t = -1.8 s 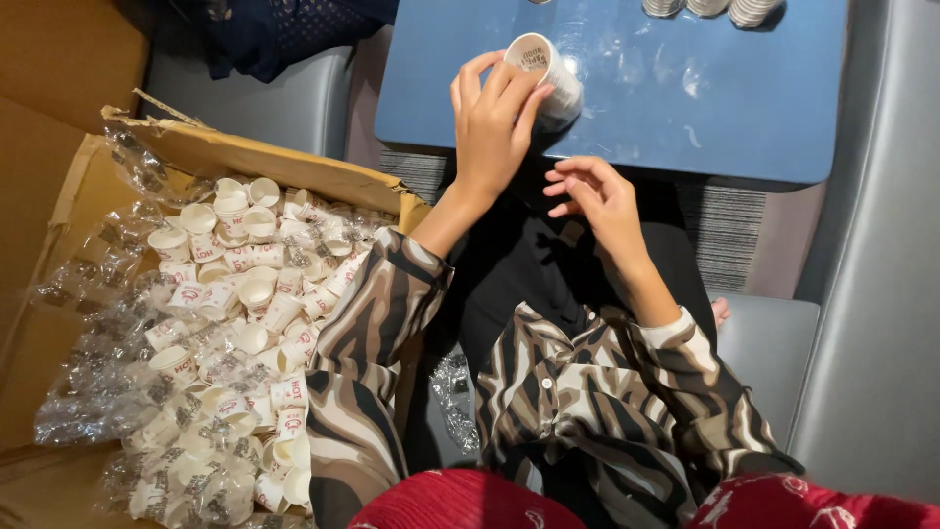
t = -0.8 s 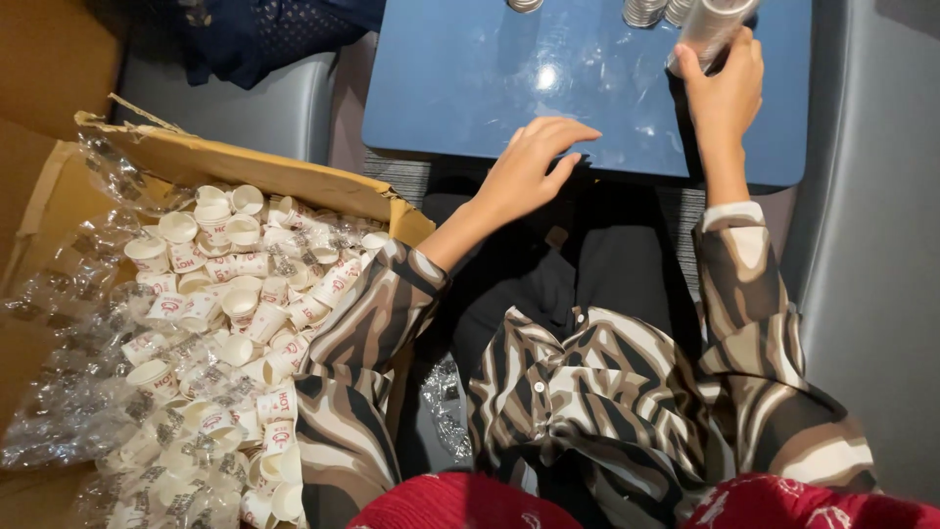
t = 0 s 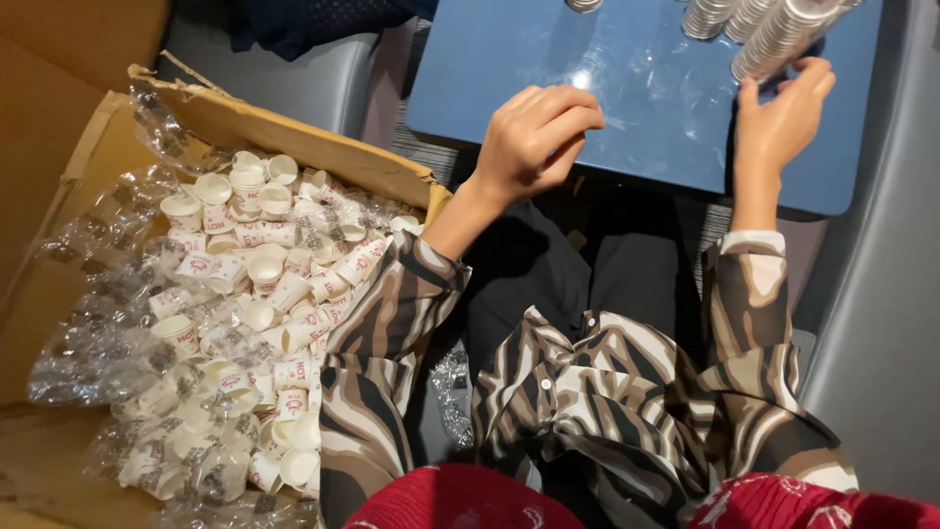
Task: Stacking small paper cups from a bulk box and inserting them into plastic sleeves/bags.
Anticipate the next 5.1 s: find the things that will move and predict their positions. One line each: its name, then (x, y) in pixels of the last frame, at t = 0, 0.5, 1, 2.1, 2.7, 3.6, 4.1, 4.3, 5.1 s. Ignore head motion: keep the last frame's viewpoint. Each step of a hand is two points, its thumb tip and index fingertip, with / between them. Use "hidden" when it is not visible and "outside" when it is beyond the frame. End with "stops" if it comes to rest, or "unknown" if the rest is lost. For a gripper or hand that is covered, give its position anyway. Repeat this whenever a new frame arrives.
short stack of paper cups: hidden hidden hidden (228, 181) (247, 203) (250, 171) (246, 186) (244, 188) (247, 170)
white paper cup with red print: hidden hidden hidden (251, 255) (206, 188) hidden hidden hidden hidden
white paper cup with red print: hidden hidden hidden hidden hidden hidden (184, 202) (209, 199) hidden
left hand: (576, 125)/(589, 121) (276, 180)/(286, 169) (360, 252)/(352, 252) (256, 290)/(249, 278) (199, 204)/(196, 206) (262, 263)/(263, 268) (179, 198)/(170, 202) (199, 191)/(187, 194) (259, 239)/(237, 226)
right hand: (747, 87)/(795, 66) (498, 58)/(480, 49) (350, 234)/(342, 230) (234, 202)/(215, 160) (271, 226)/(233, 189) (251, 194)/(253, 161) (249, 213)/(237, 178) (249, 214)/(236, 181) (250, 190)/(247, 158)

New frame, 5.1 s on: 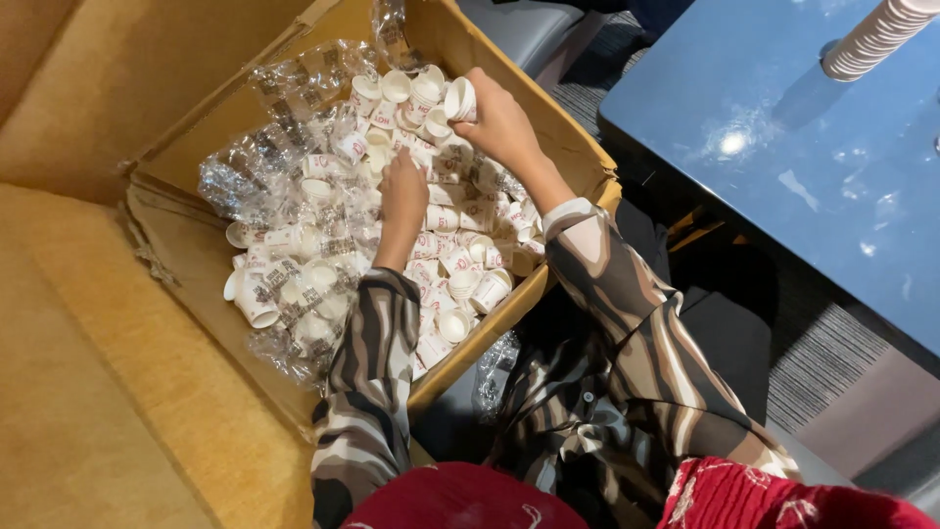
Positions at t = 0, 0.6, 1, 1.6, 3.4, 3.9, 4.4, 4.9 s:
short stack of paper cups: (461, 100) (464, 99) (461, 103) (458, 110) (841, 177) stops
white paper cup with red print: hidden (384, 92) (422, 89) hidden hidden hidden hidden hidden
white paper cup with red print: hidden hidden hidden hidden hidden hidden (486, 139) (877, 207)
left hand: (419, 162)/(407, 142) (379, 110)/(371, 77) (427, 99)/(420, 72) (441, 115)/(436, 98) (478, 145)/(467, 115) (473, 173)/(471, 155) (486, 154)/(495, 126) (754, 173)/(766, 163)
right hand: (453, 119)/(468, 89) (457, 122)/(472, 90) (459, 129)/(467, 94) (449, 134)/(460, 98) (855, 26)/(877, 18) (839, 83)/(919, 41) (851, 186)/(922, 149) (847, 206)/(916, 175)

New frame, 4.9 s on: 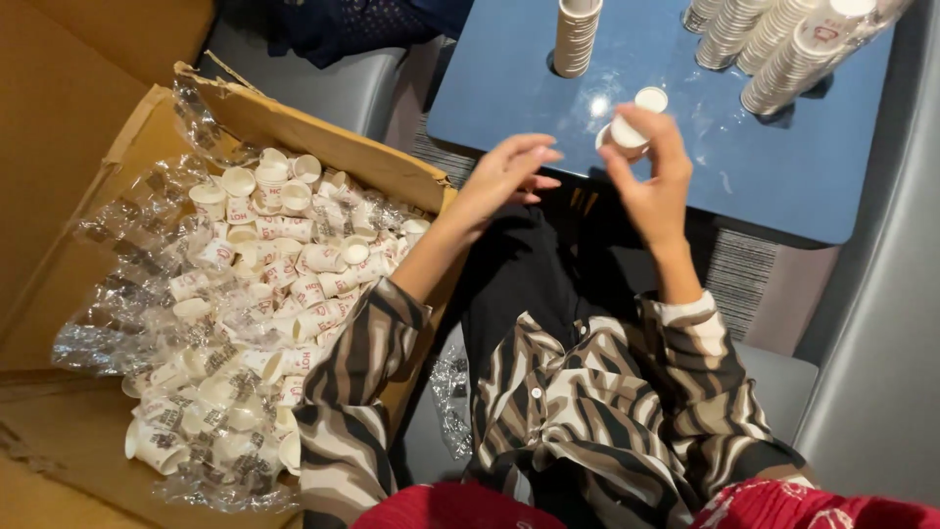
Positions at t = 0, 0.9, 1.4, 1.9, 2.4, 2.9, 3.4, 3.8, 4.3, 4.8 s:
white paper cup with red print: (627, 137) (623, 111) (625, 113) (625, 113) (625, 113) (625, 113) hidden hidden hidden hidden
white paper cup with red print: hidden hidden hidden (279, 212) (268, 155) (531, 200) (642, 102) (627, 111) (645, 98) (638, 108)
left hand: (535, 147)/(544, 134) (364, 215)/(352, 214) (337, 213)/(322, 217) (312, 209)/(316, 214) (268, 175)/(270, 172) (508, 196)/(523, 197) (481, 201)/(501, 183) (480, 202)/(495, 194) (294, 205)/(299, 211) (357, 277)/(355, 259)
right hand: (608, 145)/(633, 105) (604, 131)/(624, 93) (607, 129)/(625, 95) (607, 132)/(625, 97) (614, 130)/(628, 98) (530, 195)/(518, 167) (625, 100)/(637, 80) (614, 119)/(630, 79) (627, 118)/(651, 67) (622, 125)/(637, 87)

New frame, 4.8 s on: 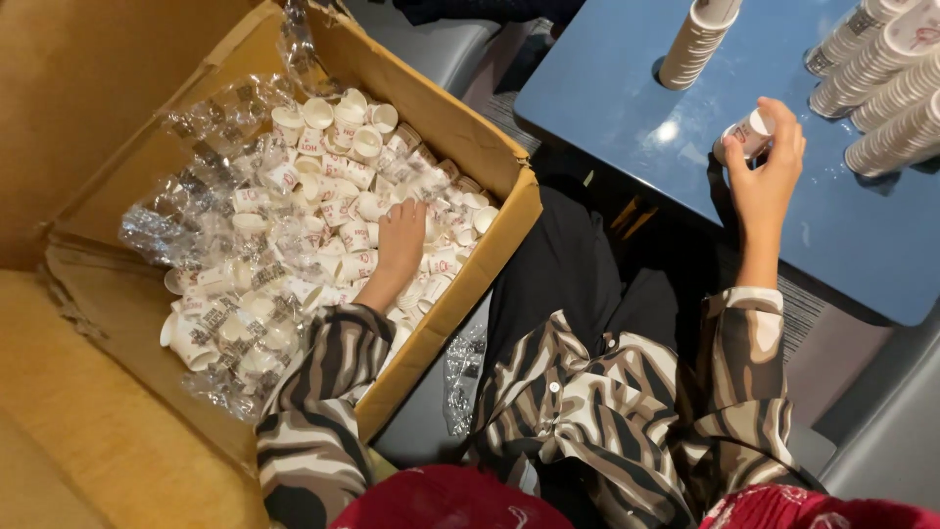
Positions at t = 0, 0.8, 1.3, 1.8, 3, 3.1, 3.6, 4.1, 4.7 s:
small bunch of nested paper cups: hidden hidden hidden hidden (391, 138) (366, 111) (318, 77) (382, 88) (590, 221)
left hand: (410, 230)/(414, 212) (416, 231)/(411, 213) (396, 203)/(382, 201) (423, 207)/(417, 176) (404, 149)/(392, 120) (386, 128)/(371, 95) (326, 81)/(310, 56) (400, 110)/(384, 63) (580, 244)/(597, 190)
right hand: (731, 143)/(761, 106) (729, 147)/(764, 108) (731, 148)/(762, 108) (736, 149)/(766, 111) (734, 150)/(769, 111) (734, 150)/(768, 112) (732, 152)/(765, 112) (727, 155)/(762, 113) (592, 250)/(606, 195)

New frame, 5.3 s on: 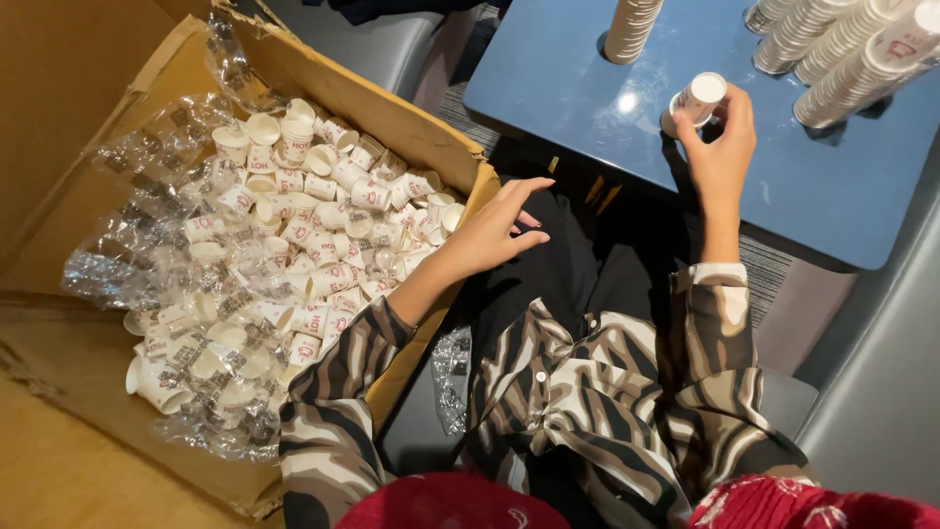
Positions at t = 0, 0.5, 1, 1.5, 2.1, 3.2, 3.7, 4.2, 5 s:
small bunch of nested paper cups: hidden hidden (420, 177) (429, 127) (548, 201) (703, 97) (700, 105) stops
left hand: (545, 237)/(549, 178) (420, 186)/(419, 166) (426, 191)/(413, 167) (440, 148)/(434, 104) (528, 205)/(547, 162) (490, 171)/(499, 153) (350, 197)/(339, 182) (353, 183)/(358, 191) (403, 212)/(394, 215)
right hand: (678, 115)/(712, 88) (676, 120)/(708, 96) (675, 124)/(709, 98) (675, 137)/(716, 99) (555, 206)/(555, 175) (676, 118)/(744, 66) (664, 117)/(692, 98) (668, 123)/(695, 98) (671, 125)/(700, 103)

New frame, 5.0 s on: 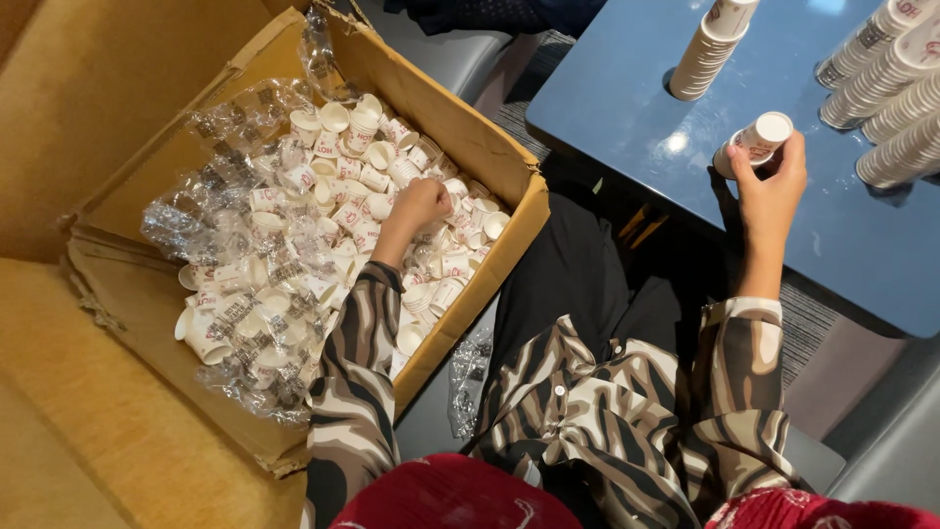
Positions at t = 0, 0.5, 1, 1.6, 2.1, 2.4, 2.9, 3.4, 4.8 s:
white paper cup with red print: hidden hidden (444, 198) (596, 201) (828, 109) (777, 125) (772, 129) (778, 134) (778, 134)
left hand: (450, 203)/(441, 205) (461, 206)/(456, 211) (446, 198)/(440, 198) (568, 185)/(580, 190) (566, 196)/(582, 197) (570, 202)/(584, 205) (478, 139)/(486, 135) (459, 209)/(474, 202) (438, 129)/(442, 101)
right hand: (731, 151)/(764, 133) (730, 149)/(765, 131) (730, 152)/(771, 129) (563, 234)/(598, 178) (785, 124)/(828, 85) (745, 135)/(790, 98) (746, 142)/(781, 105) (739, 143)/(782, 105) (450, 175)/(460, 117)

